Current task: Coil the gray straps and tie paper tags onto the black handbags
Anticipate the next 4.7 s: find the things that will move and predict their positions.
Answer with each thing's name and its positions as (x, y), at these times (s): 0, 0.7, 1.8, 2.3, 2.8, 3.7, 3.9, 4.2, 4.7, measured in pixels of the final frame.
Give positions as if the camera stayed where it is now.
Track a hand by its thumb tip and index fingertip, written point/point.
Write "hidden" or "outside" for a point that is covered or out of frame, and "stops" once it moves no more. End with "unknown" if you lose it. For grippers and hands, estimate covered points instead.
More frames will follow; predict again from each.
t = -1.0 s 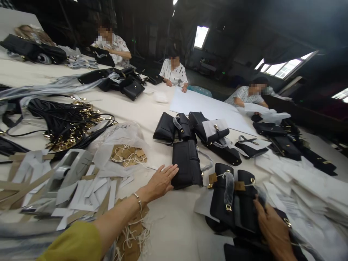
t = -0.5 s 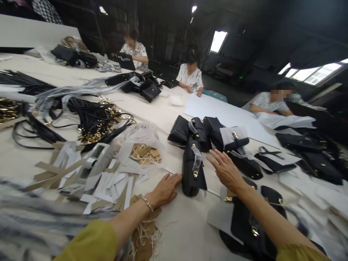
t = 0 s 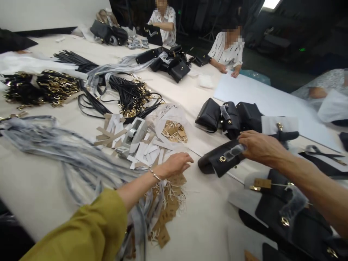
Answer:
black handbag with wrapped handle: (220, 158) (205, 256) (213, 259) stops
brown paper tag with string: hidden hidden outside (178, 239) (199, 231) (202, 229) (203, 234) (197, 222) (194, 218)
left hand: (188, 166)/(193, 164) (173, 192)/(175, 196) outside/(171, 256) (195, 244)/(190, 243) (222, 239)/(214, 240) (210, 237)/(208, 235) (214, 256)/(209, 246) (209, 233)/(201, 226) (202, 222)/(202, 209)
right hand: (236, 146)/(241, 148) (203, 229)/(210, 249) outside outside (212, 241)/(213, 238) (222, 245)/(226, 256) (237, 233)/(232, 236) (241, 229)/(238, 231) (248, 229)/(241, 222)

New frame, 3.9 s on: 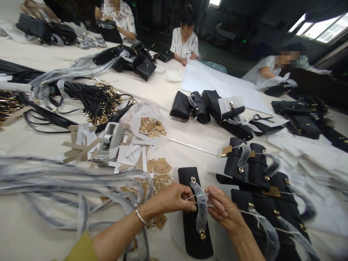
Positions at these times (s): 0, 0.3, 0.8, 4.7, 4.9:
black handbag with wrapped handle: (200, 107) (200, 107) (200, 107) (201, 251) (196, 255)
brown paper tag with string: (186, 200) (181, 194) (177, 191) hidden hidden
left hand: (195, 210)/(191, 206) (189, 196)/(184, 195) (182, 191)/(183, 182) (168, 188)/(169, 191) (167, 183)/(168, 184)
right hand: (209, 188)/(206, 193) (211, 185)/(210, 187) (214, 182)/(210, 180) outside (203, 255)/(199, 259)

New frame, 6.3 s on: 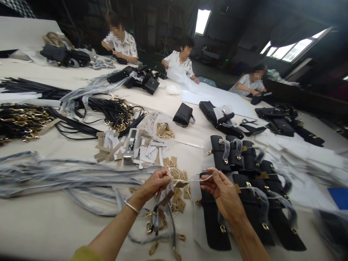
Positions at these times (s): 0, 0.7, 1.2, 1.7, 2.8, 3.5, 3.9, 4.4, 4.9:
black handbag with wrapped handle: (215, 217) (215, 217) (215, 217) (215, 217) (215, 217) (215, 217) (215, 217) (215, 217) (216, 180)
brown paper tag with string: (181, 184) (196, 198) (190, 214) (192, 219) (208, 203) (227, 192) (209, 190) (196, 185) (190, 157)
left hand: (171, 176)/(167, 180) (186, 195)/(192, 185) (199, 211)/(197, 208) (203, 214)/(199, 220) (216, 199)/(221, 199) (207, 177)/(204, 181) (205, 172)/(206, 177) (202, 179)/(207, 174) (180, 165)/(182, 154)
right hand: (214, 171)/(209, 171) (213, 175)/(208, 174) (216, 187)/(212, 181) (206, 215)/(203, 209) (218, 200)/(217, 204) (230, 185)/(221, 178) (216, 185)/(222, 193) (216, 200)/(214, 180) (218, 172)/(216, 168)

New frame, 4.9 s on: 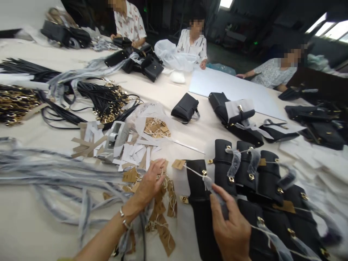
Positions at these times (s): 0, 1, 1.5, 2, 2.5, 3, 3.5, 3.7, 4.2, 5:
black handbag with wrapped handle: (206, 207) (196, 149) stops
black handbag with wrapped handle: (185, 108) (182, 109) (186, 131) (192, 172) outside outside (205, 258) stops
brown paper tag with string: (179, 165) (188, 137) stops
brown paper tag with string: hidden hidden hidden hidden hidden (150, 249) outside outside outside outside
left hand: (162, 175)/(167, 161) (130, 182)/(138, 173) (140, 196)/(145, 196) (169, 200)/(171, 199) (173, 203)/(175, 198) (172, 220)/(170, 217) (140, 244)/(138, 231) (131, 230)/(130, 222) (124, 220)/(134, 203) outside
right hand: (208, 203)/(208, 192) (191, 119)/(190, 117) unknown

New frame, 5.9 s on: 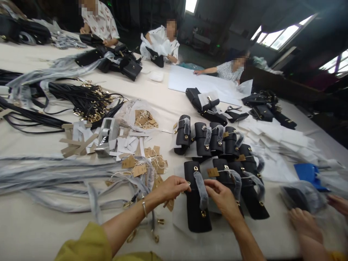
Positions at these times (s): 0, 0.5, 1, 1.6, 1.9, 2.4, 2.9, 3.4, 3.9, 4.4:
brown paper tag with string: (184, 191) (189, 188) (188, 190) (197, 188) (192, 186) (195, 172) (197, 172) (199, 172) (205, 174) (189, 174)
left hand: (190, 187)/(190, 193) (199, 184)/(198, 191) (188, 185)/(184, 186) (190, 192)/(191, 185) (192, 194)/(190, 187) (196, 173)/(195, 162) (205, 184)/(206, 164) (188, 177)/(190, 174) (191, 181)/(192, 182) (184, 194)/(193, 183)
right hand: (204, 186)/(204, 182) (199, 182)/(201, 186) (214, 172)/(215, 179) (207, 174)/(199, 174) (206, 173)/(198, 175) (199, 173)/(197, 171) (202, 174)/(201, 178) (206, 167)/(205, 172) (209, 165)/(209, 165) (198, 190)/(203, 184)

